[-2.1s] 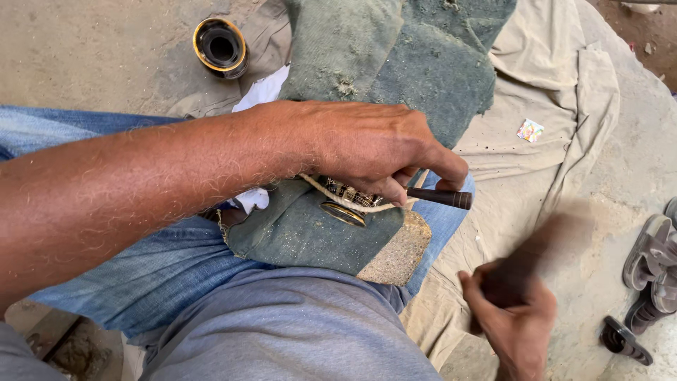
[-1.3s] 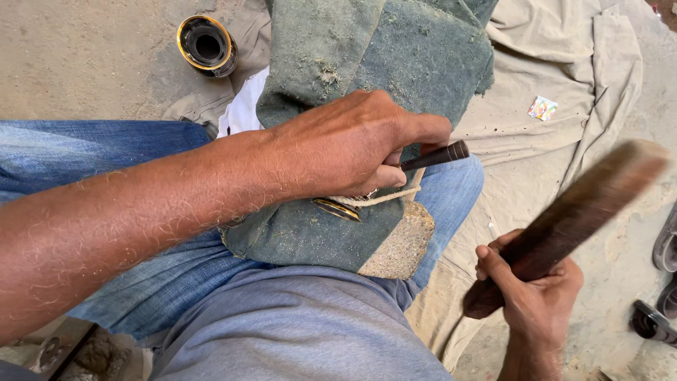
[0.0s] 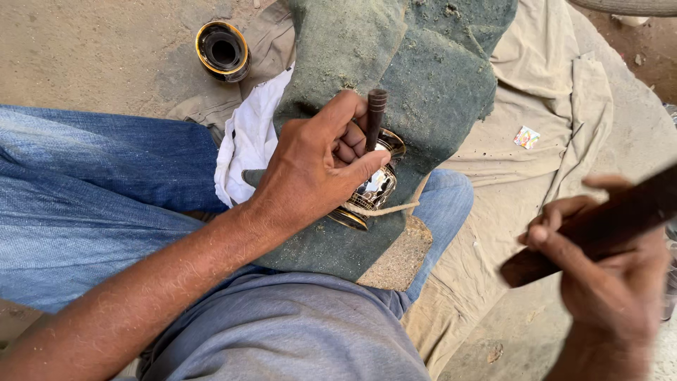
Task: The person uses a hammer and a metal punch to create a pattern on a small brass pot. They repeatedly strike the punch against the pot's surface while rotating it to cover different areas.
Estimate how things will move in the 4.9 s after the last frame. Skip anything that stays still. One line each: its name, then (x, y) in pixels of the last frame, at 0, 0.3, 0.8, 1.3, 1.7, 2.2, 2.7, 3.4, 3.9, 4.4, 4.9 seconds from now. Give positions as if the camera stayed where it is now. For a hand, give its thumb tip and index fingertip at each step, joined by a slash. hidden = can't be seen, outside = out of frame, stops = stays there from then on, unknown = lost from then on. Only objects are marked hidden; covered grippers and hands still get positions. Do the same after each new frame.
dark wooden hammer stick: (603, 228) (585, 77) (586, 60) (525, 28) (492, 123) (618, 59) (589, 53) (525, 75) (535, 77) (454, 104) (457, 99)
dark metal punch: (373, 127) (387, 126) (401, 135) (363, 137) (370, 137) (384, 127) (373, 121) (378, 126) (380, 127) (384, 131) (384, 135)
left hand: (386, 158)/(366, 133) (394, 160)/(390, 118) (397, 173)/(400, 122) (360, 170)/(358, 123) (372, 169)/(371, 123) (387, 160)/(386, 112) (384, 156)/(375, 120) (386, 158)/(379, 121) (384, 159)/(381, 123) (386, 162)/(384, 123) (384, 166)/(384, 131)
right hand: (543, 229)/(584, 191) (597, 163)/(617, 114) (608, 159)/(635, 69) (599, 169)/(595, 106) (616, 182)/(599, 92) (569, 129)/(602, 66) (582, 122)/(611, 29) (544, 143)/(532, 75) (537, 143)/(524, 77) (518, 143)/(516, 71) (528, 143)/(526, 76)

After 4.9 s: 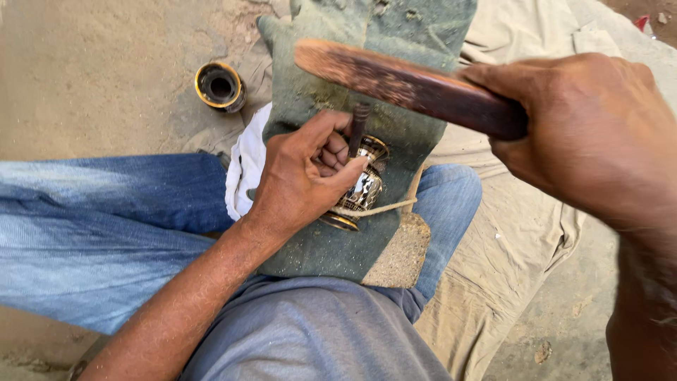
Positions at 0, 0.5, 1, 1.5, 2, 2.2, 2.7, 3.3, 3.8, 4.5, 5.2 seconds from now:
dark wooden hammer stick: (418, 89) (470, 25) (446, 149) (436, 141) (465, 143) (552, 153) (552, 93) (516, 98) (471, 133) (473, 135) (476, 127)
dark metal punch: (357, 133) (340, 139) (355, 139) (369, 139) (383, 140) (380, 133) (393, 135) stops
left hand: (362, 162)/(356, 129) (358, 176)/(348, 137) (380, 245)/(396, 232) (385, 209)/(397, 199) (388, 168)/(384, 129) (382, 163)/(377, 131) (394, 160)/(394, 120) (387, 160)/(390, 123) stops
right hand: (495, 120)/(476, 56) (492, 146)/(524, 79) (398, 215)/(434, 169) (403, 200)/(432, 151) (423, 208)/(449, 169) (452, 202)/(480, 168) (513, 148)/(526, 116) (519, 160)/(515, 142) (519, 163)/(511, 142) (524, 166)/(512, 142) (520, 163)/(518, 150)

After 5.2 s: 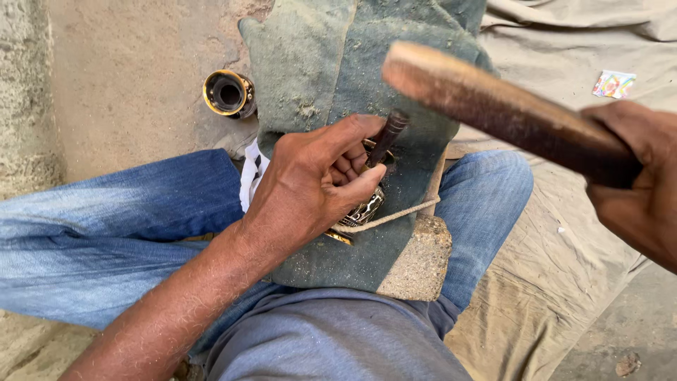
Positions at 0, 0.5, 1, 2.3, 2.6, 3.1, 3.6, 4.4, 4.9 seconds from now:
dark wooden hammer stick: (518, 114) (588, 89) (653, 118) (632, 216) (623, 191) (528, 202) (563, 202) (530, 184) (531, 175)
dark metal punch: (384, 142) (385, 143) (383, 154) (388, 186) (396, 190) (395, 194) (393, 185) (390, 180) (390, 177)
left hand: (380, 174)/(385, 127) (378, 176)/(382, 137) (378, 189)/(381, 140) (376, 222)/(392, 178) (379, 221)/(404, 172) (379, 222)/(404, 180) (377, 217)/(400, 167) (377, 212)/(398, 163) (373, 212)/(395, 154)
right hand: (585, 160)/(582, 143) (576, 146)/(569, 139) (576, 176)/(610, 134) (531, 260)/(572, 239) (529, 255)/(550, 242) (536, 249)/(546, 230) (547, 238)/(559, 219) (553, 231)/(565, 210) (553, 225)/(560, 208)

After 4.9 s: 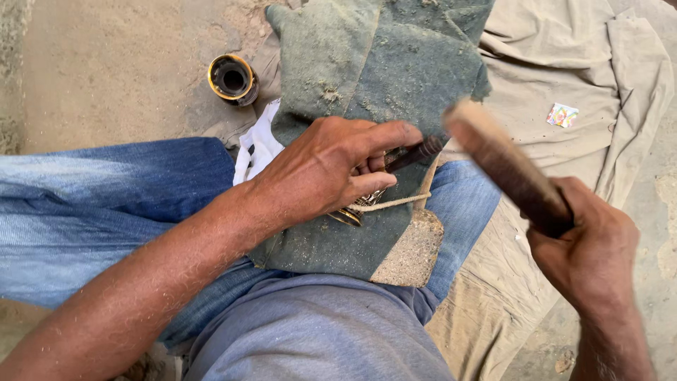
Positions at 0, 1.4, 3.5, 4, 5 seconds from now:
dark wooden hammer stick: (512, 171) (638, 120) (523, 183) (557, 114) (487, 71)
dark metal punch: (410, 157) (399, 147) hidden (384, 124) (405, 132)
left hand: (390, 188)/(418, 136) (397, 174)/(401, 137) unknown
right hand: (527, 214)/(534, 199) (545, 168)/(564, 148) (481, 214)/(496, 196) (493, 201)/(510, 180) (540, 158)/(537, 130)

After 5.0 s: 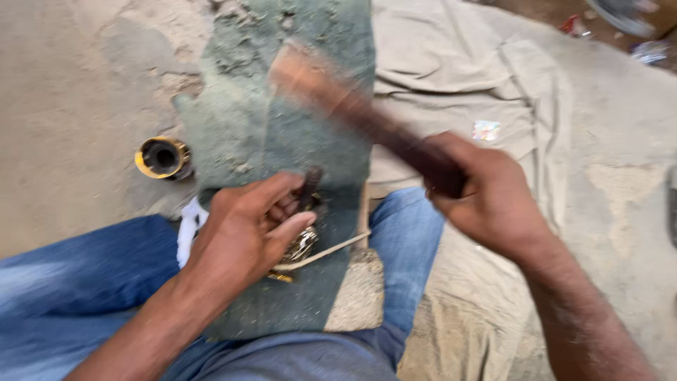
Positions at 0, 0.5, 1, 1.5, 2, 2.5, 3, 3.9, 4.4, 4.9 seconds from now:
dark wooden hammer stick: (372, 123) (487, 158) (477, 215) (487, 235) (440, 254) (356, 237) (479, 268) (439, 228) (433, 220) (480, 183)
dark metal punch: (308, 192) (297, 193) (299, 213) (320, 238) (253, 207) (238, 233) (311, 201) (327, 215) (325, 207) (320, 202)
small engraved black and brass pot: (295, 239) (295, 239) (295, 239) (295, 239) (295, 239) (276, 244) (274, 249) stops
left hand: (312, 222)/(305, 185) (302, 228)/(298, 188) (300, 249)/(302, 203) (309, 263)/(320, 227) (261, 250)/(263, 205) (240, 260)/(242, 224) (303, 231)/(312, 188) (311, 238)/(337, 200) (311, 232)/(334, 192) (313, 228)/(331, 186)
right hand: (439, 192)/(429, 167) (451, 232)/(461, 206) (422, 261)/(437, 237) (435, 276)/(444, 264) (382, 310)/(389, 289) (329, 301)/(334, 255) (406, 296)/(426, 254) (434, 263)/(439, 240) (437, 257)/(442, 230) (428, 241)/(437, 211)

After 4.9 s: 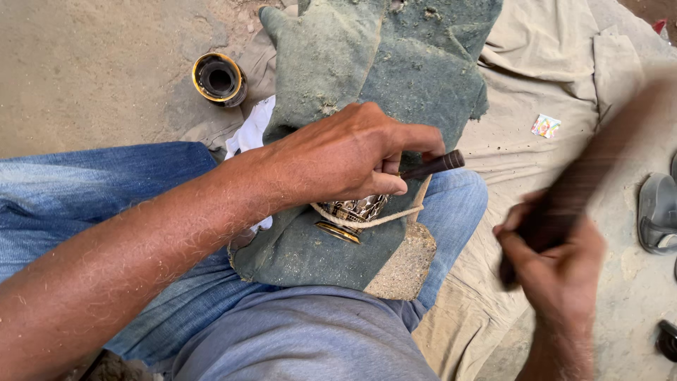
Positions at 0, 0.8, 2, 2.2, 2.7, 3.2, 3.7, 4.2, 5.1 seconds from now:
dark wooden hammer stick: (582, 185) (598, 175) (594, 166) (586, 170) (545, 214) (528, 221) (511, 212) (511, 203) (596, 211)
dark metal punch: (423, 168) (423, 161) (418, 161) (426, 156) (420, 184) (422, 191) (421, 183) (420, 180) (418, 175)
left hand: (407, 194)/(440, 155) (408, 187)/(438, 145) (402, 186)/(436, 137) (406, 190)/(439, 142) (395, 209)/(419, 177) (394, 211)/(427, 183) (398, 206)/(430, 173) (398, 204)/(432, 167) (399, 201)/(434, 160)
right hand: (499, 230)/(520, 203) (514, 224)/(535, 194) (522, 220)/(538, 195) (515, 222)/(532, 193) (492, 259)/(511, 239) (502, 257)/(515, 238) (509, 249)/(524, 225) (506, 244)/(522, 223) (517, 237)/(537, 220)

